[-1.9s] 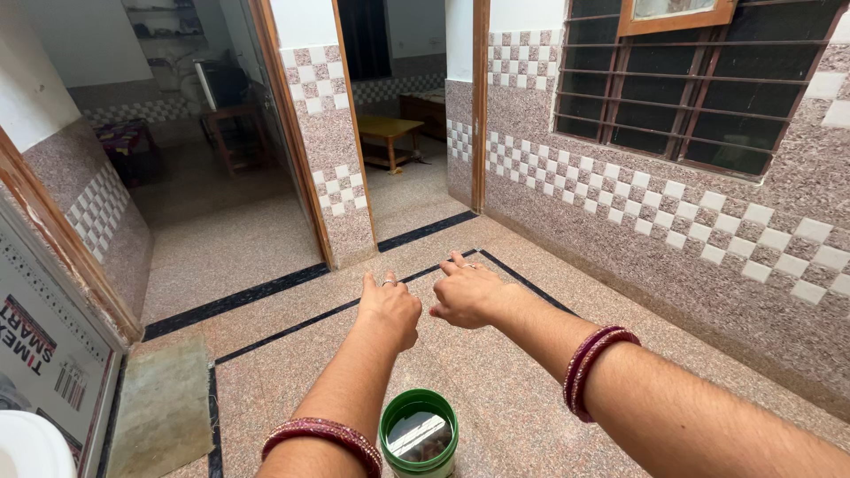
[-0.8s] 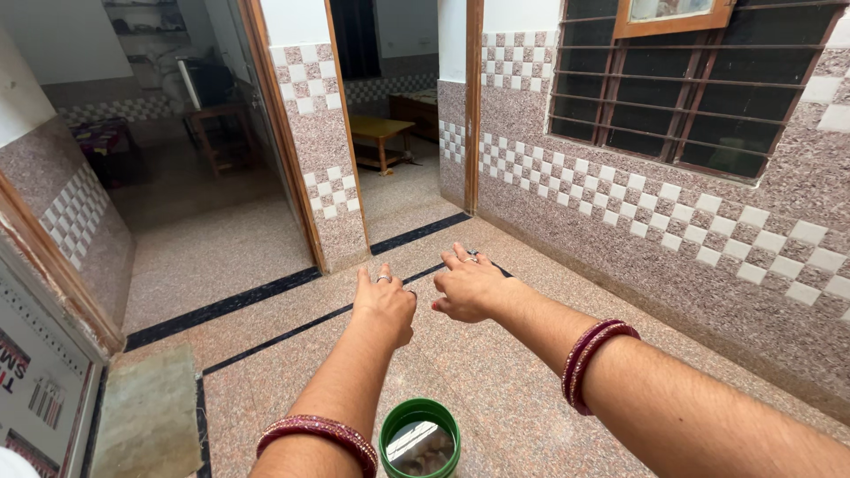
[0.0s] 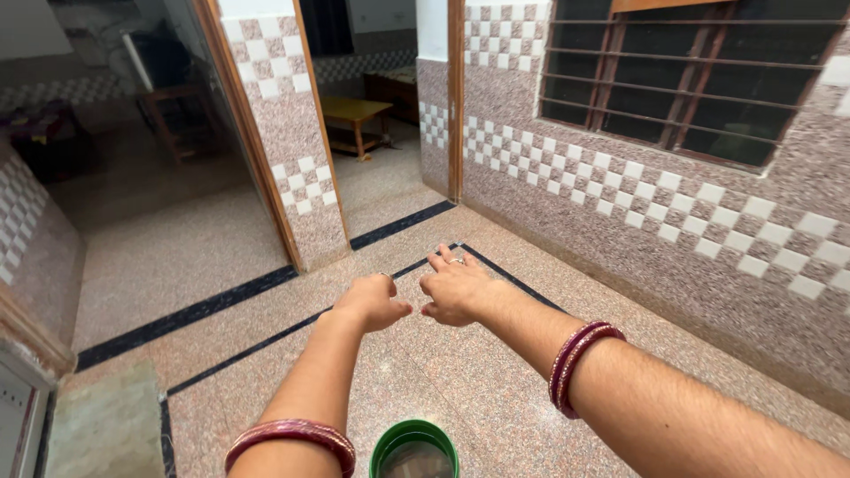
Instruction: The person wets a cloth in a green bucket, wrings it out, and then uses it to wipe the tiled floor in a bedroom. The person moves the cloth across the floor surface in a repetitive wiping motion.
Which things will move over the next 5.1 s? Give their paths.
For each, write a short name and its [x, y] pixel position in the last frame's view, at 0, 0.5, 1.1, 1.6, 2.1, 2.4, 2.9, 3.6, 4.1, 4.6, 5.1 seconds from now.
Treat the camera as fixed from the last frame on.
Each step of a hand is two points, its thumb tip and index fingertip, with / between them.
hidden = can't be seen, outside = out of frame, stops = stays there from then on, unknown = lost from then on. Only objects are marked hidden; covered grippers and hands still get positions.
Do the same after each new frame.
brown striped cloth: hidden hidden hidden hidden hidden hidden hidden outside [419, 457] outside outside
left hand: [409, 311]/[391, 294] [394, 306]/[391, 290] [384, 362]/[386, 352] [398, 438]/[399, 432] [411, 461]/[408, 451] [415, 474]/[412, 462] outside/[413, 475] [416, 477]/[410, 462] [408, 455]/[398, 441] [405, 470]/[401, 461] [405, 477]/[404, 468]
right hand: [423, 313]/[430, 291] [417, 289]/[418, 274] [402, 343]/[406, 340] [413, 419]/[417, 415] [425, 459]/[426, 451] outside/[418, 464] outside [414, 447]/[412, 443] [418, 423]/[417, 415] outside/[417, 471] outside/[426, 473]

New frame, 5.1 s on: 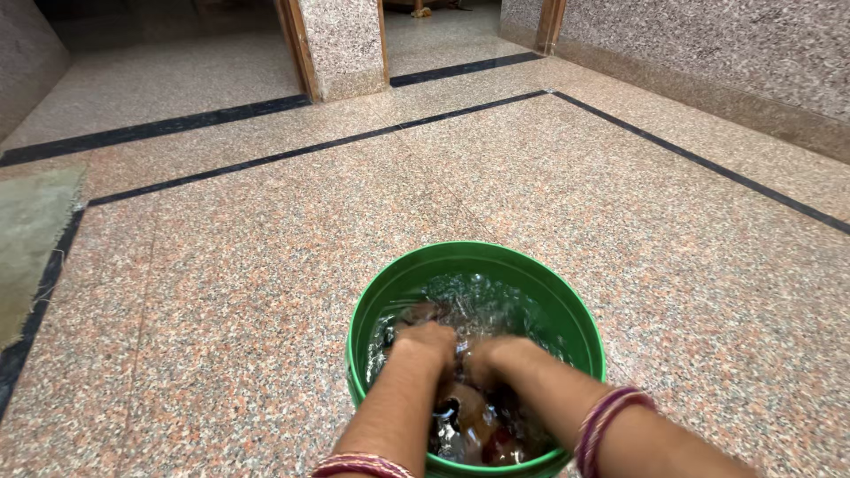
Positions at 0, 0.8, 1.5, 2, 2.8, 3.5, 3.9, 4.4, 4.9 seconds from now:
brown striped cloth: [467, 405] [471, 400] [469, 341] [475, 232] [484, 269] [501, 312] [472, 242] [475, 249] [473, 264]
left hand: [443, 369]/[441, 354] [441, 378]/[448, 346] [428, 304]/[431, 266] [496, 361]/[434, 241] [425, 266]/[402, 241] [505, 257]/[502, 186] [400, 228]/[467, 287] [399, 239]/[454, 248] [402, 222]/[426, 229]
right hand: [476, 385]/[485, 372] [476, 383]/[478, 357] [474, 298]/[485, 296] [536, 123]/[532, 116] [549, 257]/[566, 247] [513, 269]/[493, 215] [511, 174]/[494, 152] [558, 163]/[497, 189] [572, 178]/[507, 229]

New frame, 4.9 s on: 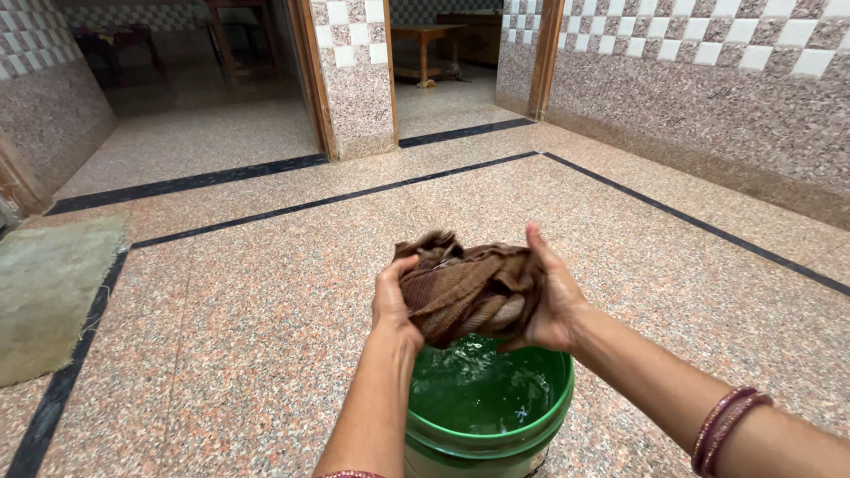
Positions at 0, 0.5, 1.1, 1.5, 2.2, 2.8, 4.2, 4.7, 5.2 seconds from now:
brown striped cloth: [467, 292] [465, 289] [455, 280] [454, 269] [480, 262] [547, 267] [452, 298] [445, 323] [468, 281]
left hand: [412, 258]/[431, 266] [412, 262]/[450, 265] [386, 256]/[466, 275] [389, 237]/[451, 244] [450, 222]/[457, 232] [543, 290]/[541, 251] [536, 345]/[516, 322] [527, 337]/[520, 317] [531, 328]/[513, 304]
right hand: [537, 226]/[494, 266] [509, 243]/[484, 253] [449, 245]/[460, 231] [486, 208]/[464, 224] [512, 211]/[486, 220] [514, 241]/[484, 243] [400, 276]/[405, 269] [395, 291]/[407, 287] [398, 311]/[408, 304]

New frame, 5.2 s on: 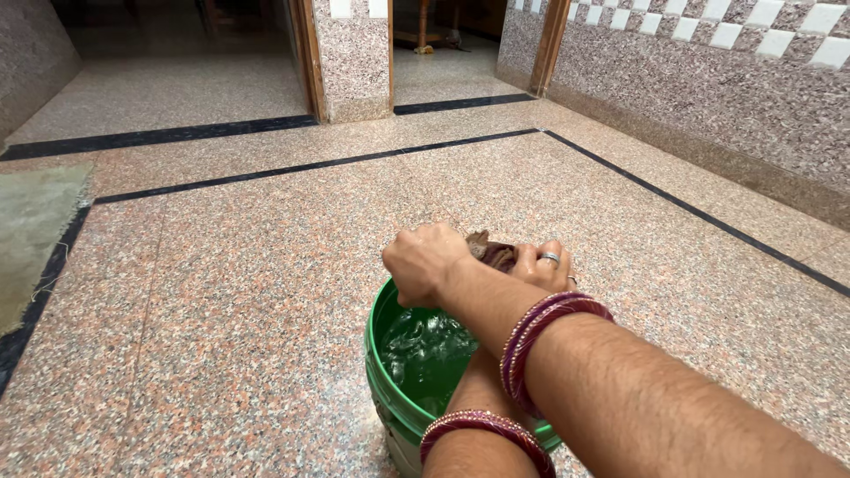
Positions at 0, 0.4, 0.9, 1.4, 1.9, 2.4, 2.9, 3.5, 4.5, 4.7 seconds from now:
brown striped cloth: [491, 255] [480, 260] [512, 240] [570, 230] [545, 226] [628, 142] outside hidden hidden outside
left hand: [560, 310]/[540, 283] [557, 304]/[546, 277] [543, 309]/[570, 286] [499, 237]/[501, 184] [487, 195]/[474, 200] [616, 150]/[597, 145] outside unknown
right hand: [411, 285]/[422, 277] [396, 302]/[405, 290] [447, 162]/[484, 193] [629, 148]/[615, 177] [583, 184]/[575, 204] [651, 75]/[644, 80] outside unknown

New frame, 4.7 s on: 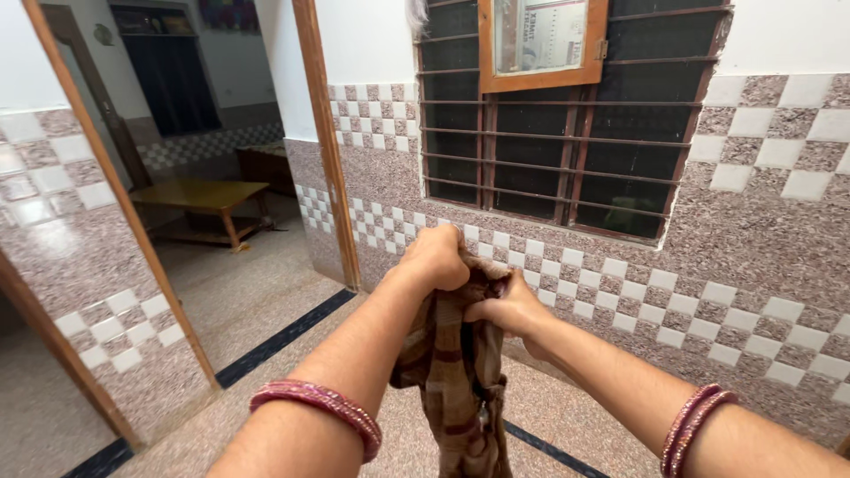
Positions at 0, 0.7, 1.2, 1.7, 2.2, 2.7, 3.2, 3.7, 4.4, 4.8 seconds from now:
brown striped cloth: [458, 365] [491, 259] [511, 236] [442, 227] [364, 186] [324, 173] [282, 164] [257, 163] [241, 152] [224, 151]
left hand: [460, 273]/[459, 252] [473, 266]/[460, 257] [468, 203]/[464, 210] [405, 169]/[404, 175] [340, 158]/[336, 163] [315, 188]/[314, 191] [277, 150]/[277, 153] [240, 154]/[239, 157] [214, 132]/[215, 134] [201, 130]/[202, 132]
right hand: [471, 315]/[477, 284] [491, 216]/[489, 216] [526, 202]/[523, 200] [470, 202]/[466, 199] [376, 157]/[374, 154] [309, 126]/[303, 126] [275, 122]/[273, 121] [250, 130]/[251, 131] [245, 138]/[246, 136] [233, 128]/[234, 128]

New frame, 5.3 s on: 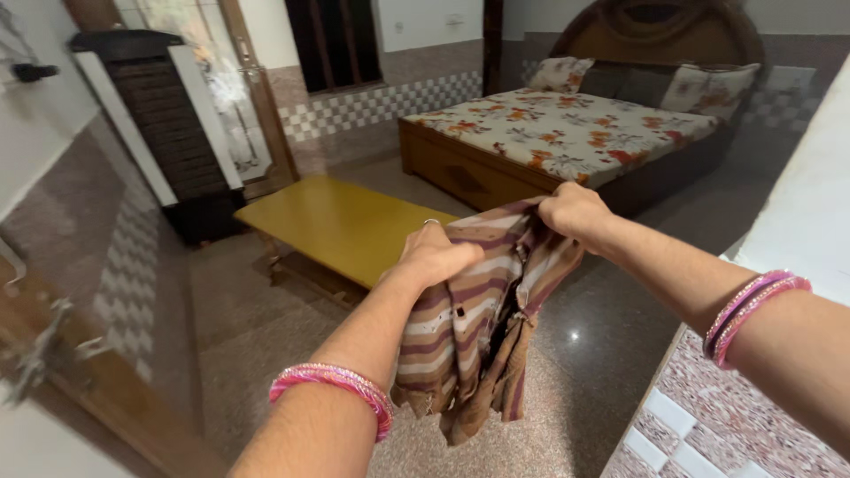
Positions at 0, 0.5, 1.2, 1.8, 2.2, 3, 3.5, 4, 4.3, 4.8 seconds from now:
brown striped cloth: [478, 312] [508, 254] [540, 180] [594, 132] [647, 118] [695, 107] [737, 96] [755, 79] [765, 74] [801, 63]
left hand: [467, 256]/[441, 243] [475, 193]/[473, 178] [526, 115]/[526, 113] [591, 118]/[584, 95] [635, 92]/[634, 72] [689, 74]/[691, 77] [740, 50]/[740, 52] [757, 37]/[755, 44] [773, 31]/[768, 38] [805, 26]/[798, 33]
right hand: [548, 210]/[553, 209] [568, 173]/[577, 165] [588, 131]/[590, 148] [649, 69]/[647, 71] [700, 61]/[700, 58] [761, 60]/[760, 58] [789, 93]/[795, 80] [812, 60]/[798, 61] [823, 66]/[827, 62] outside

